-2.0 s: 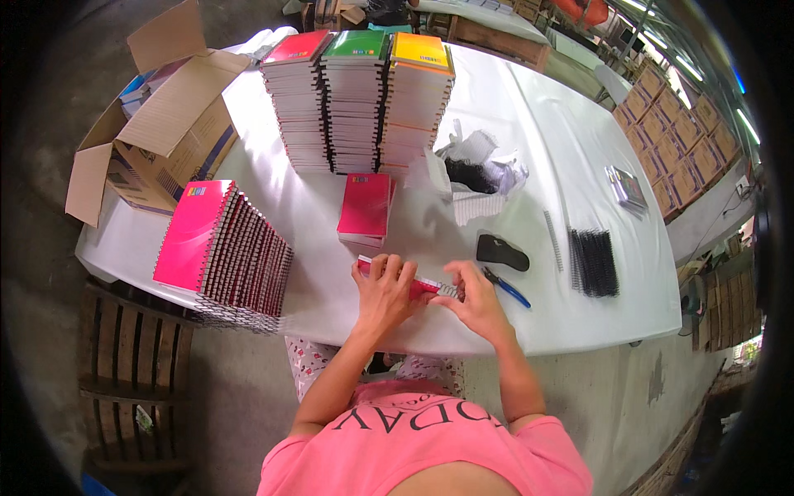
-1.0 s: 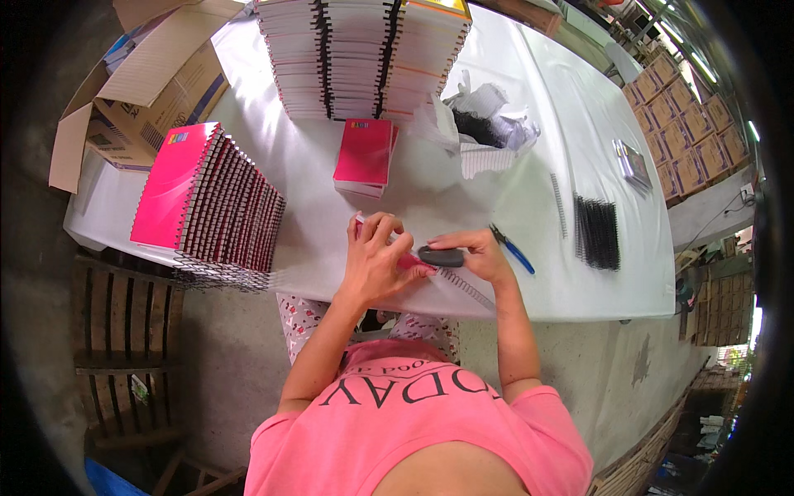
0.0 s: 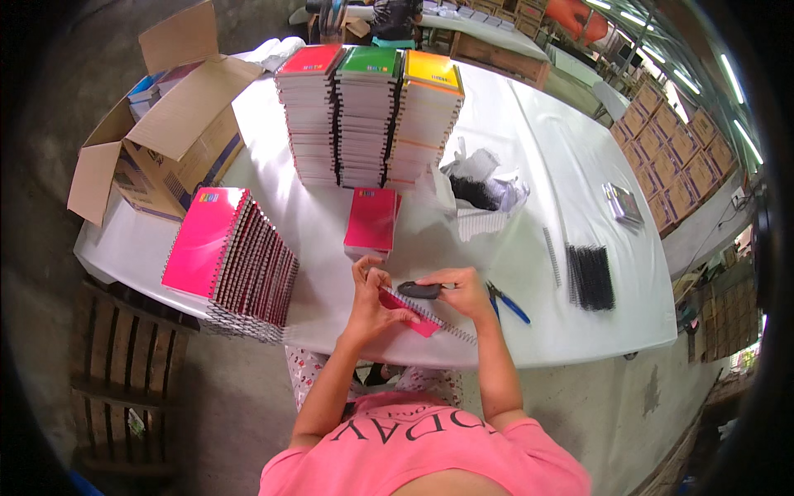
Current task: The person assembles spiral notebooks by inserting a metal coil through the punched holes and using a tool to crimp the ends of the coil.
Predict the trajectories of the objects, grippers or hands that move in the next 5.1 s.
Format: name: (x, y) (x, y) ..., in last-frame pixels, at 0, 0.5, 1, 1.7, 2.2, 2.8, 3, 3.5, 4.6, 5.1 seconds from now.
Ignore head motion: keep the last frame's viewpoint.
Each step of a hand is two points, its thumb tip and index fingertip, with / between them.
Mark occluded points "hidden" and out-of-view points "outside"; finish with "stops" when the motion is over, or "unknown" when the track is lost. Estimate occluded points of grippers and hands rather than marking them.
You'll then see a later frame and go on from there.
pink notebook: (407, 312) (412, 315) (411, 305) (404, 292) (406, 271) (414, 264) (399, 269) (434, 301) (199, 241) (199, 237)
black spiral coil: (434, 317) (428, 319) (417, 291) (410, 278) (411, 265) (416, 259) (405, 253) (439, 281) (171, 233) (171, 234)
black rubber pad: (421, 290) (390, 300) (515, 261) stops
blue-handled pliers: (502, 301) (502, 301) (502, 301) (438, 308) (425, 310) (412, 330) (429, 322) (509, 313) stops
left hand: (419, 319)/(387, 283) (416, 320)/(376, 276) (394, 291)/(387, 278) (395, 282)/(340, 247) (389, 284)/(344, 247) (385, 290)/(350, 264) (370, 278)/(320, 250) (363, 290)/(362, 267) (142, 285)/(162, 240) (129, 305)/(143, 255)
right hand: (434, 297)/(421, 285) (409, 296)/(392, 282) (509, 301)/(519, 274) (430, 327)/(438, 283) (420, 329)/(423, 288) (426, 338)/(402, 315) (423, 341)/(427, 302) (468, 316)/(475, 279) (229, 192)/(256, 148) (244, 201)/(259, 170)

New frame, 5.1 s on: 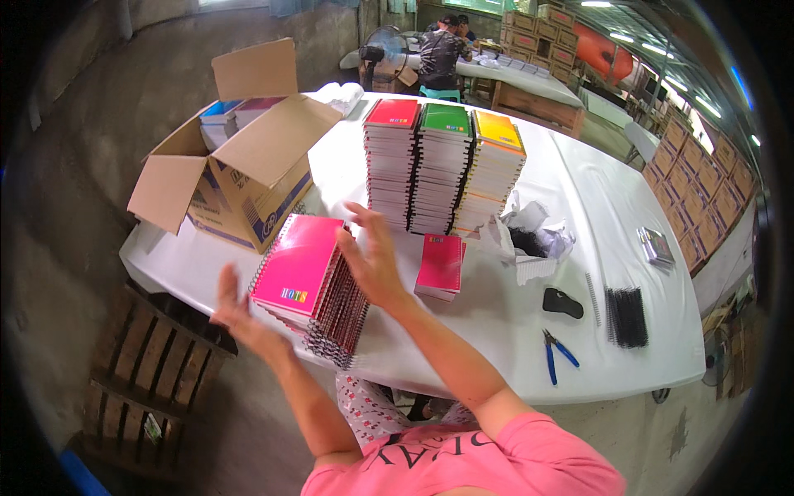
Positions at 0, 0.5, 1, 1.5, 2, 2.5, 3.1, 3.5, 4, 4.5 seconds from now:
pink notebook: (440, 263) (446, 263) (474, 338) (468, 345) (471, 344) (475, 344) stops
black spiral coil: (593, 299) (593, 299) (593, 299) (587, 285) (521, 342) (510, 343) (518, 360) (521, 362) (517, 352) (520, 360)
black rubber pad: (562, 303) (562, 303) (562, 303) (562, 303) (562, 303) (562, 303) (552, 300) (543, 327) (543, 339) (498, 337)
left hand: (211, 313)/(226, 268) (434, 420)/(422, 391) (487, 348)/(480, 315) (491, 349)/(472, 335) (492, 348)/(480, 335) (493, 350)/(477, 335) (488, 356)/(466, 340) (488, 358)/(468, 341) (495, 355)/(472, 338) (484, 353)/(469, 340)
right hand: (341, 234)/(355, 208) (456, 272)/(470, 266) (493, 348)/(489, 323) (586, 289)/(591, 276) (511, 347)/(510, 336) (504, 352)/(498, 347) (556, 310)/(554, 292) (535, 338)/(530, 318) (529, 340)/(520, 337) (508, 339)/(498, 330)

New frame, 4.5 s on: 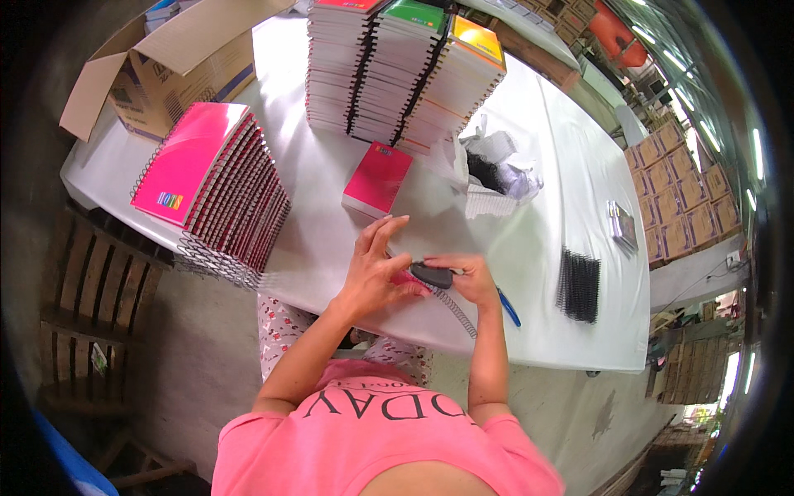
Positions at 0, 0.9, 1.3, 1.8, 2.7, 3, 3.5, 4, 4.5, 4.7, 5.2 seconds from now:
pink notebook: (407, 280) (406, 284) (405, 281) (411, 278) (407, 269) (405, 266) (414, 233) (391, 229) (279, 227) (241, 50) (185, 181)
black spiral coil: (453, 309) (443, 306) (422, 284) (420, 274) (422, 252) (426, 248) (420, 230) (402, 204) (246, 195) (215, 19) (212, 182)
black rubber pad: (432, 275) (438, 286) (441, 269) (464, 234) (508, 254) stops
blue-handled pliers: (506, 306) (506, 306) (506, 306) (506, 306) (440, 283) (439, 284) (424, 286) (456, 290) (495, 298) stops
left hand: (413, 291)/(397, 273) (415, 292)/(391, 254) (416, 290)/(379, 240) (411, 272)/(378, 239) (404, 252)/(393, 234) (396, 250)/(390, 236) (389, 258)/(391, 234) (347, 229)/(316, 196) (231, 292)/(143, 260) (114, 228)/(86, 201) (125, 214)/(144, 168)
right hand: (444, 280)/(434, 267) (431, 270)/(418, 256) (426, 266)/(413, 247) (482, 254)/(474, 231) (425, 300)/(431, 269) (423, 302)/(428, 269) (409, 306)/(411, 271) (446, 302)/(455, 272) (369, 183)/(407, 105) (323, 3)/outside (143, 166)/(119, 129)

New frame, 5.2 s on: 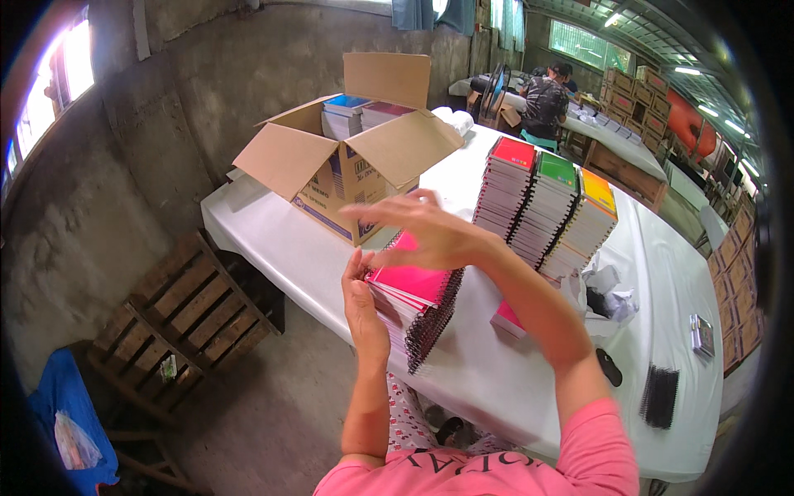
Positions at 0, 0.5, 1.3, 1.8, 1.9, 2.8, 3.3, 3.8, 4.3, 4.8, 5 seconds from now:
pink notebook: (507, 316) (507, 316) (530, 302) (527, 373) (528, 381) stops
black spiral coil: hidden hidden hidden hidden hidden (598, 383) (560, 388) (558, 390) (562, 399) (559, 409) (551, 405)
black rubber pad: (609, 367) (609, 367) (609, 367) (609, 367) (609, 367) (609, 367) (609, 367) (609, 367) (602, 364) (559, 384) (562, 379)
left hand: (352, 282)/(359, 251) (327, 284)/(370, 244) (491, 465)/(498, 432) (537, 387)/(542, 361) (539, 393)/(541, 368) (536, 388)/(528, 374) (536, 389)/(529, 372) (536, 392)/(526, 370) stops
right hand: (380, 252)/(362, 214) (459, 233)/(447, 221) (529, 323)/(540, 316) (568, 397)/(582, 363) (635, 378)/(649, 363) (594, 386)/(598, 359) (557, 390)/(554, 382) (558, 392)/(558, 378) (609, 380)/(606, 366) (558, 388)/(551, 376) (561, 390)/(557, 379)

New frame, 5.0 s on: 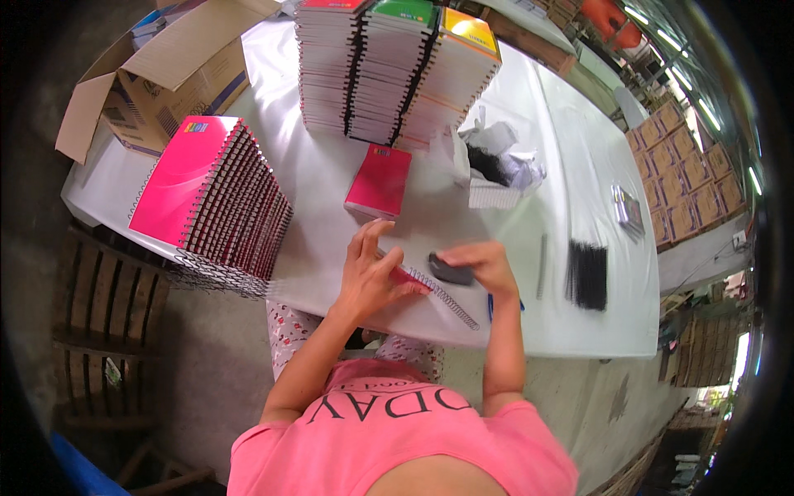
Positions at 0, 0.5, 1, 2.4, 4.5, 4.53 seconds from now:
pink notebook: (407, 279) (389, 254) (414, 268) (419, 232) (186, 176) (187, 176)
black spiral coil: (447, 299) (452, 297) (429, 268) (426, 233) (158, 165) (159, 165)
black rubber pad: (450, 269) (419, 270) (433, 242) (481, 221) stops
blue-handled pliers: (491, 304) (491, 304) (491, 304) (502, 277) (509, 289) (509, 289)
left hand: (420, 286)/(396, 259) (419, 278)/(387, 241) (427, 278)/(384, 229) (414, 252)/(398, 243) (116, 230)/(134, 180) (116, 232)/(134, 180)
right hand: (456, 279)/(445, 267) (443, 268)/(431, 252) (434, 251)/(421, 238) (493, 289)/(502, 266) (203, 126)/(213, 101) (209, 124)/(219, 96)

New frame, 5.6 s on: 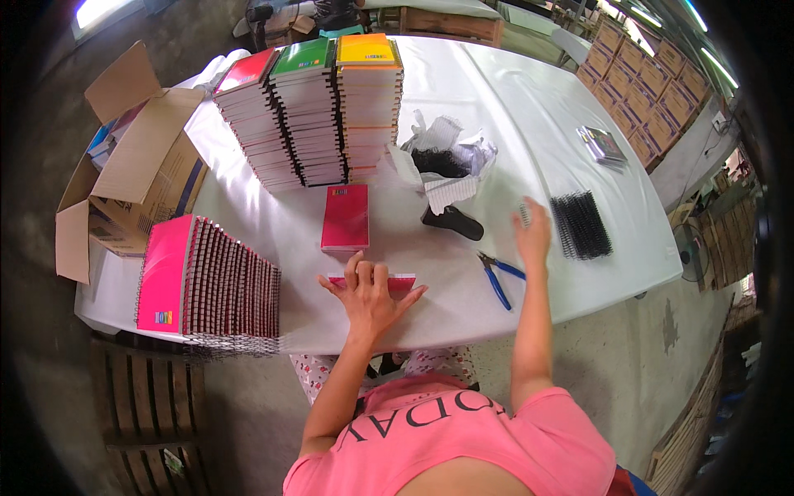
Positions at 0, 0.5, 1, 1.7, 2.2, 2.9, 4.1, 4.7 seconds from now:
pink notebook: (390, 284) (382, 288) (387, 287) (393, 307) (396, 311) (397, 296) stops
black spiral coil: (525, 216) (431, 274) (407, 284) (435, 315) (445, 323) (416, 290) (431, 298) (435, 304)
black rubber pad: (453, 222) (453, 222) (453, 222) (446, 226) (442, 291) (413, 262) (417, 254) (462, 274)
left hand: (411, 285)/(382, 275) (402, 285)/(375, 278) (407, 289)/(378, 270) (411, 312)/(385, 298) (409, 316)/(385, 300) (411, 297)/(386, 289) (407, 301)/(388, 289) (402, 299)/(378, 291)
right hand: (503, 224)/(510, 206) (438, 275)/(427, 262) (416, 280)/(406, 275) (460, 236)/(455, 224) (444, 297)/(431, 291) (431, 262)/(430, 248) (439, 257)/(431, 244) (432, 276)/(419, 277)

